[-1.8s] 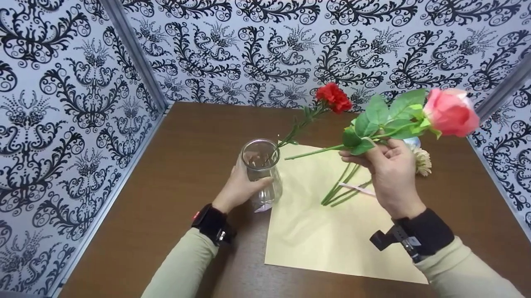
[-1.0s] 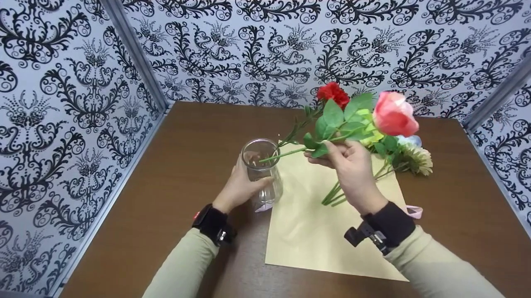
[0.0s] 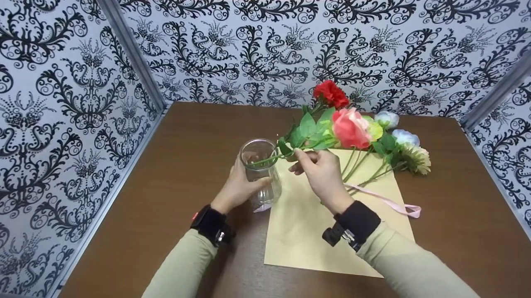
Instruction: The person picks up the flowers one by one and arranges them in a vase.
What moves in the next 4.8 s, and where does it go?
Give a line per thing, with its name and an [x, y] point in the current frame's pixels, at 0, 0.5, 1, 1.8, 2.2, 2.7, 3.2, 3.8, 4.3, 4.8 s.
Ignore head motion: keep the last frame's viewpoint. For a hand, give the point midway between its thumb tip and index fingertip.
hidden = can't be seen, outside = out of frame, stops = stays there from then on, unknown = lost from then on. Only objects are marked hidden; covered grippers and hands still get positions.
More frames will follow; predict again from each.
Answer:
pink rose with green leaves: [330, 133] [318, 133] [312, 127] [308, 124] [304, 132] stops
right hand: [294, 156] [288, 162] [286, 160] [294, 158] [318, 164] [343, 172] [364, 174] [379, 176] [381, 177] [376, 185]

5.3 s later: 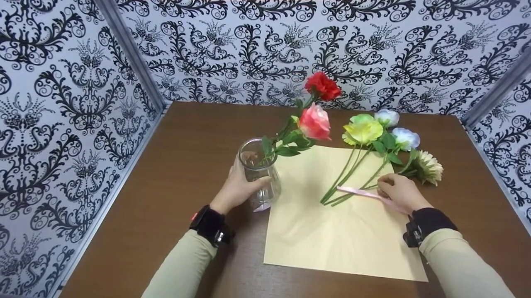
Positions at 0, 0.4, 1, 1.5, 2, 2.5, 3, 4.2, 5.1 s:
cream gerbera daisy: [417, 169] [417, 168] [424, 168] [405, 158] [409, 163] [417, 165] [428, 156] [452, 134] [451, 121]
right hand: [380, 184] [386, 182] [396, 180] [402, 176] [399, 180] [396, 181] [403, 174] [415, 147] [410, 129]

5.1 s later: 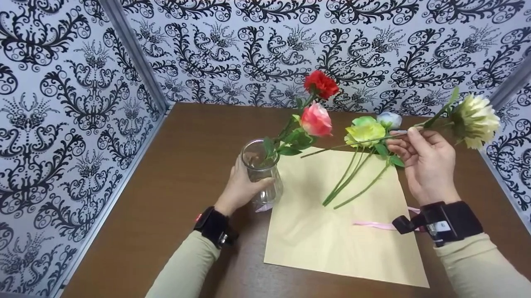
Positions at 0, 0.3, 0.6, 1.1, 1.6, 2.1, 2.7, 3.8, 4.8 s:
cream gerbera daisy: [455, 124] [448, 119] [442, 116] [426, 116] [402, 119] [378, 127] [367, 132] [349, 132] [331, 131]
right hand: [413, 132] [407, 130] [398, 126] [379, 127] [355, 131] [338, 143] [328, 146] [314, 142] [300, 146]

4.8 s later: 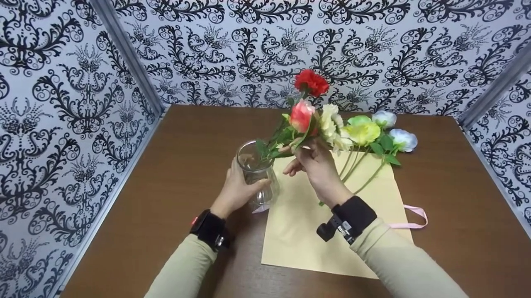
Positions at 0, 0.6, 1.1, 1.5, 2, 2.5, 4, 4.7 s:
cream gerbera daisy: [325, 131] [319, 127] [316, 122] [312, 117] [305, 112] stops
right hand: [295, 146] [290, 144] [291, 145] [286, 140] [283, 140] [299, 144] [357, 160] [356, 173]

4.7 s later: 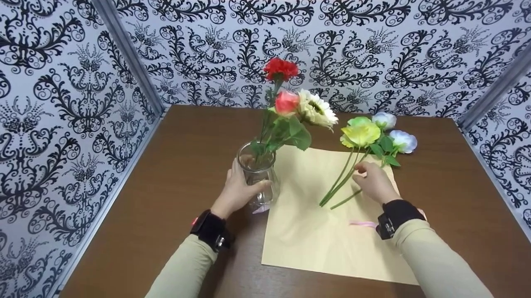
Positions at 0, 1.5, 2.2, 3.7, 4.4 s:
pale blue rose with green stem: [394, 149] [394, 152] [395, 152] [408, 168] [408, 168]
right hand: [356, 174] [368, 189] [378, 185] [392, 194] [392, 196]

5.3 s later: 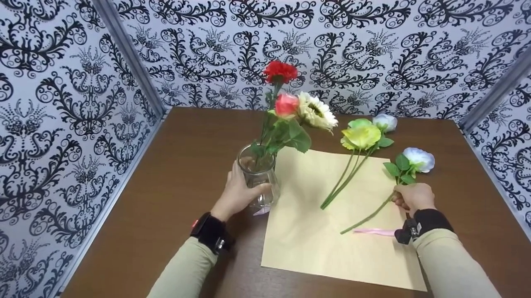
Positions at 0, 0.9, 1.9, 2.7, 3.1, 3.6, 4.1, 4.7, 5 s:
pale blue rose with green stem: [408, 171] [422, 160] [445, 139] [449, 125] [444, 116] [438, 111] [423, 105] [400, 101] [378, 105]
right hand: [395, 194] [406, 179] [414, 158] [412, 143] [405, 136] [398, 131] [380, 125] [354, 127] [337, 132]

